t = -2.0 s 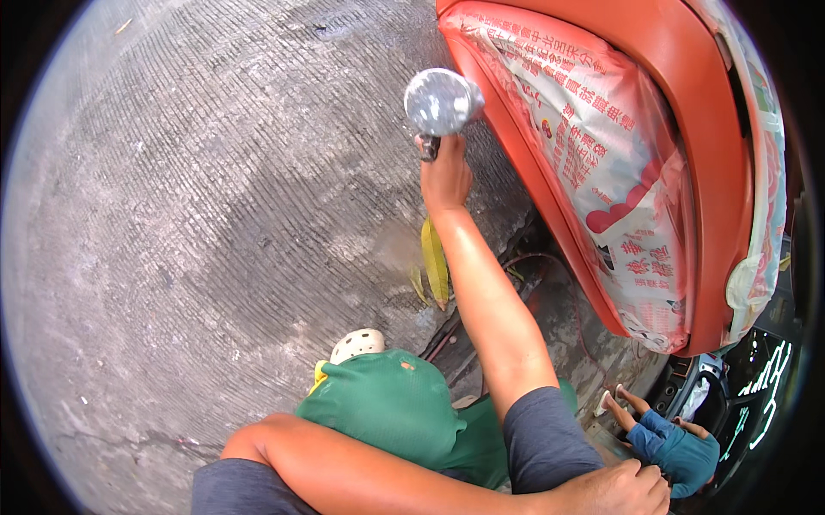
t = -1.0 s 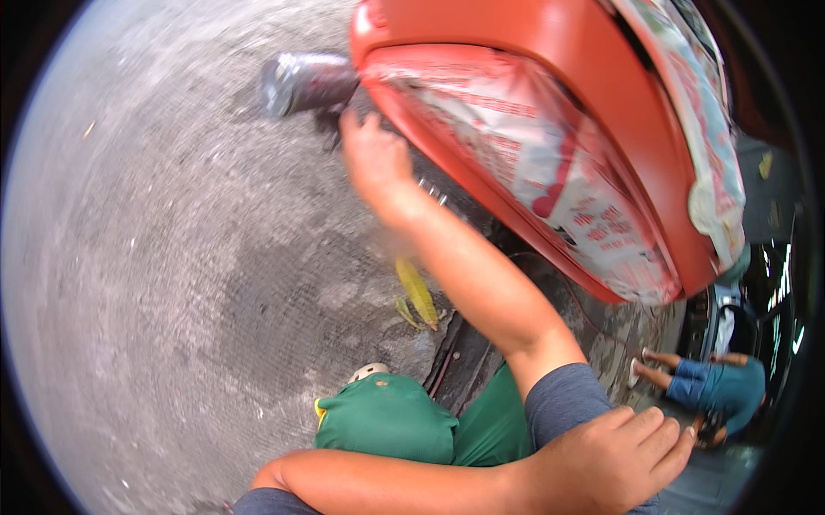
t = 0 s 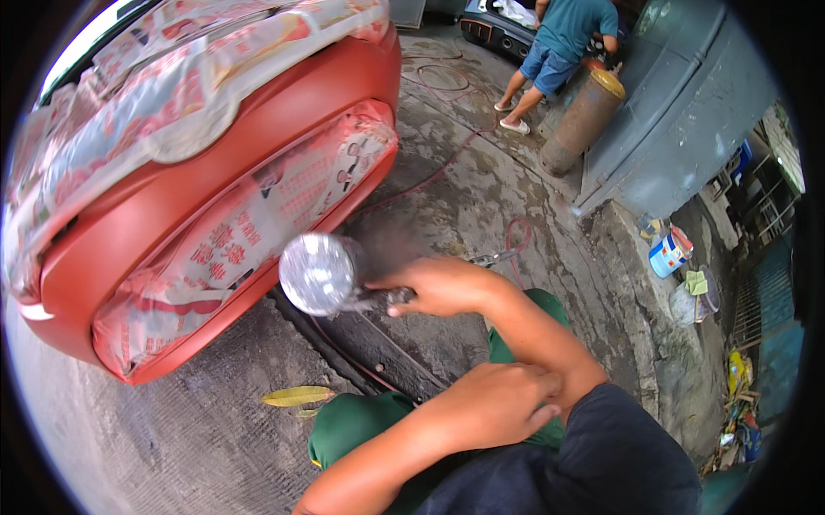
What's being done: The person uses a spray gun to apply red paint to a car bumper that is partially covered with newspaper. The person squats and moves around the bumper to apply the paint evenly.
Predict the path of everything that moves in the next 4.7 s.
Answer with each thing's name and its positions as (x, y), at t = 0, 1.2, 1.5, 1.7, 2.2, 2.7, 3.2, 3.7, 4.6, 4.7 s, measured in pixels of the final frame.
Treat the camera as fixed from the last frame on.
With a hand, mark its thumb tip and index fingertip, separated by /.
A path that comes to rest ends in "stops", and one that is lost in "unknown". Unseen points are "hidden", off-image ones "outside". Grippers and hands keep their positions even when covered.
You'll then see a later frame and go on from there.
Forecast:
metal paint spray gun with cup: (335, 283) (488, 122) (491, 111) (500, 106) (491, 59) (463, 44) (465, 29) (464, 15) hidden hidden
left hand: (552, 408)/(545, 392) (486, 176)/(486, 182) (523, 168)/(509, 161) (566, 175)/(555, 172) (615, 157)/(608, 157) (595, 127)/(587, 126) (595, 125)/(587, 122) (597, 126)/(587, 107) (603, 135)/(592, 107) (603, 136)/(593, 108)
right hand: (393, 318)/(372, 288) (484, 129)/(471, 138) (489, 118)/(477, 126) (499, 111)/(487, 118) (495, 66)/(484, 75) (469, 51)/(459, 60) (466, 34)/(461, 47) (452, 5)/(455, 25) unknown

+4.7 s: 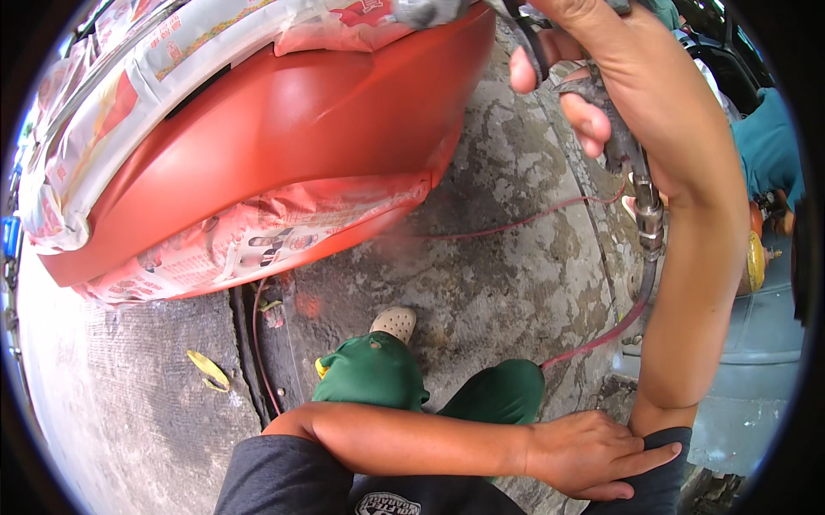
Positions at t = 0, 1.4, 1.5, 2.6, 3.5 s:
metal paint spray gun with cup: hidden (576, 8) (585, 8) (550, 220) (523, 164)
left hand: (615, 493)/(668, 439) outside/(668, 483) outside/(669, 487) outside outside/(640, 513)

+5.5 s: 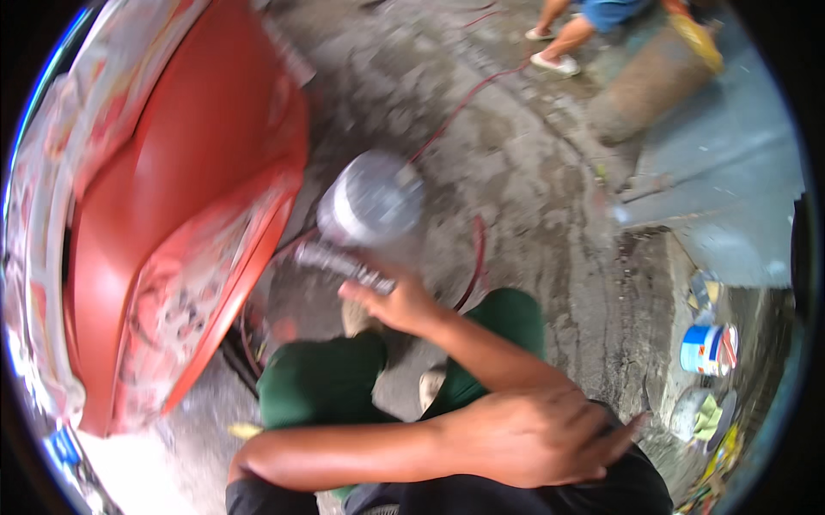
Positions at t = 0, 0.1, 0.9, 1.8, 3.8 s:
metal paint spray gun with cup: (357, 232) (367, 233) (420, 164) (526, 60) (364, 136)
left hand: (599, 464)/(639, 407) (592, 451)/(627, 397) (561, 396)/(577, 371) (446, 119)/(443, 119) (535, 176)/(525, 159)
right hand: (345, 287)/(344, 259) (349, 292)/(348, 259) (385, 198)/(374, 199) (493, 86)/(497, 86) (376, 157)/(369, 159)

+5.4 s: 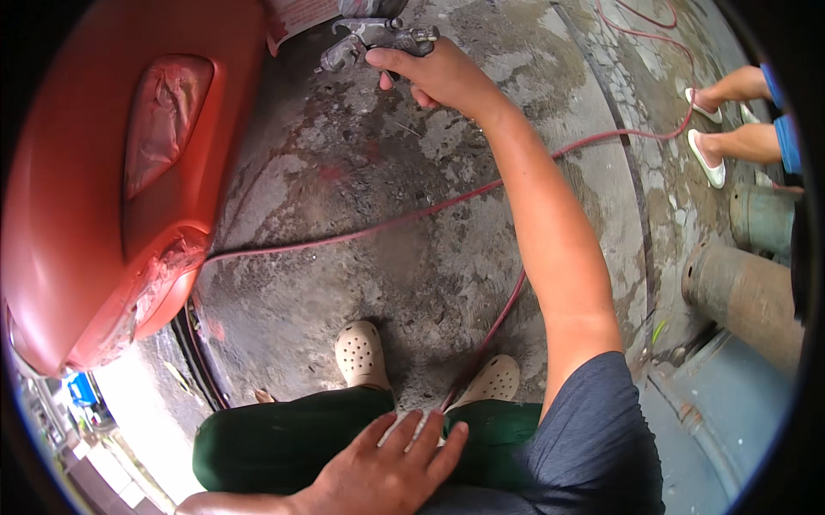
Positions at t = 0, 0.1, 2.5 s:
metal paint spray gun with cup: (374, 35) (366, 34) (263, 14)
right hand: (367, 60)/(381, 70) (361, 58)/(376, 67) (240, 87)/(268, 82)

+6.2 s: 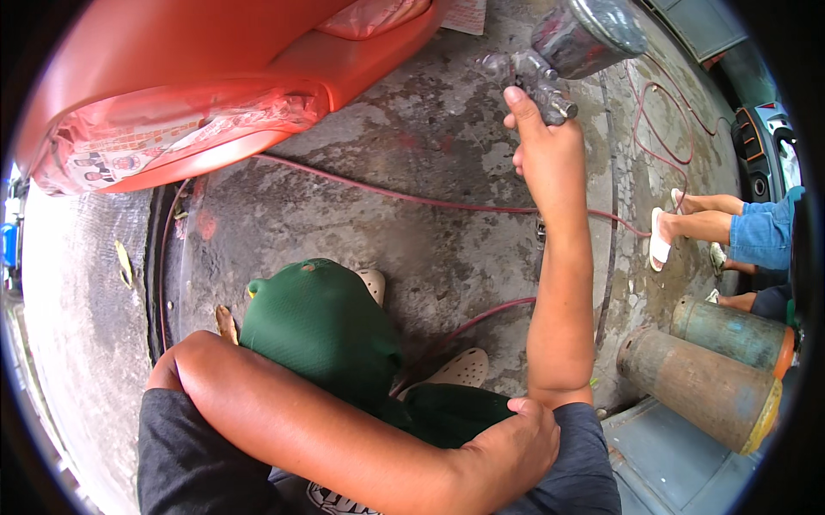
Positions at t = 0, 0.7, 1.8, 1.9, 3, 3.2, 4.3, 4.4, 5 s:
metal paint spray gun with cup: (552, 64) (485, 112) (373, 211) (373, 206) (369, 231) (361, 239) (481, 119) (478, 119) (521, 92)
left hand: (532, 460)/(537, 432) (534, 452)/(542, 423) (486, 449)/(502, 415) (476, 462)/(500, 424) (463, 454)/(482, 413) (464, 451)/(483, 413) (454, 425)/(487, 381) (451, 422)/(484, 376) (461, 403)/(491, 357)
right hand: (511, 86)/(511, 107) (453, 162)/(456, 163) (406, 235)/(395, 208) (404, 230)/(395, 206) (385, 243)/(377, 219) (379, 249)/(370, 226) (467, 140)/(452, 145) (463, 147)/(448, 150) (506, 97)/(497, 101)

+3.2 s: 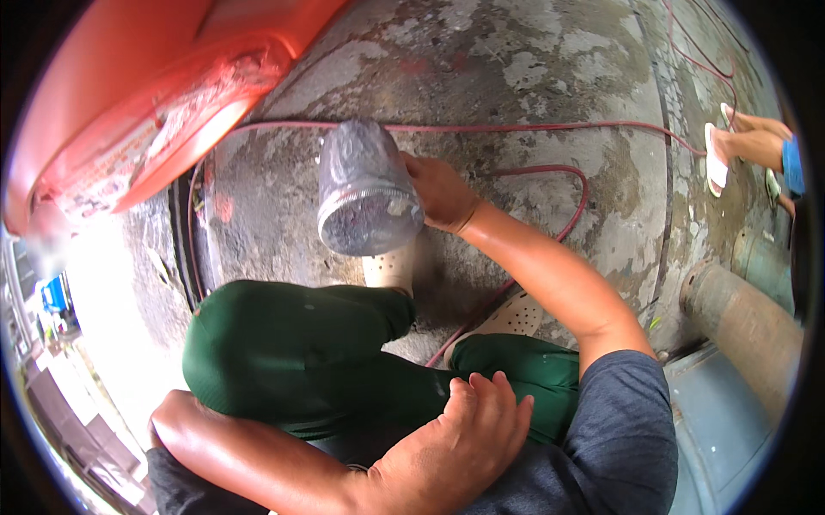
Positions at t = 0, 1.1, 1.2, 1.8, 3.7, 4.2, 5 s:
metal paint spray gun with cup: (367, 187) (480, 18) (477, 19) outside outside outside outside
left hand: (490, 447)/(516, 399) (480, 414)/(524, 357) (477, 410)/(521, 350) (490, 387)/(530, 325) (559, 486)/(588, 446) outside (598, 514)/(599, 487)
right hand: (392, 193)/(371, 169) (467, 45)/(454, 56) (464, 53)/(451, 63) outside outside outside outside

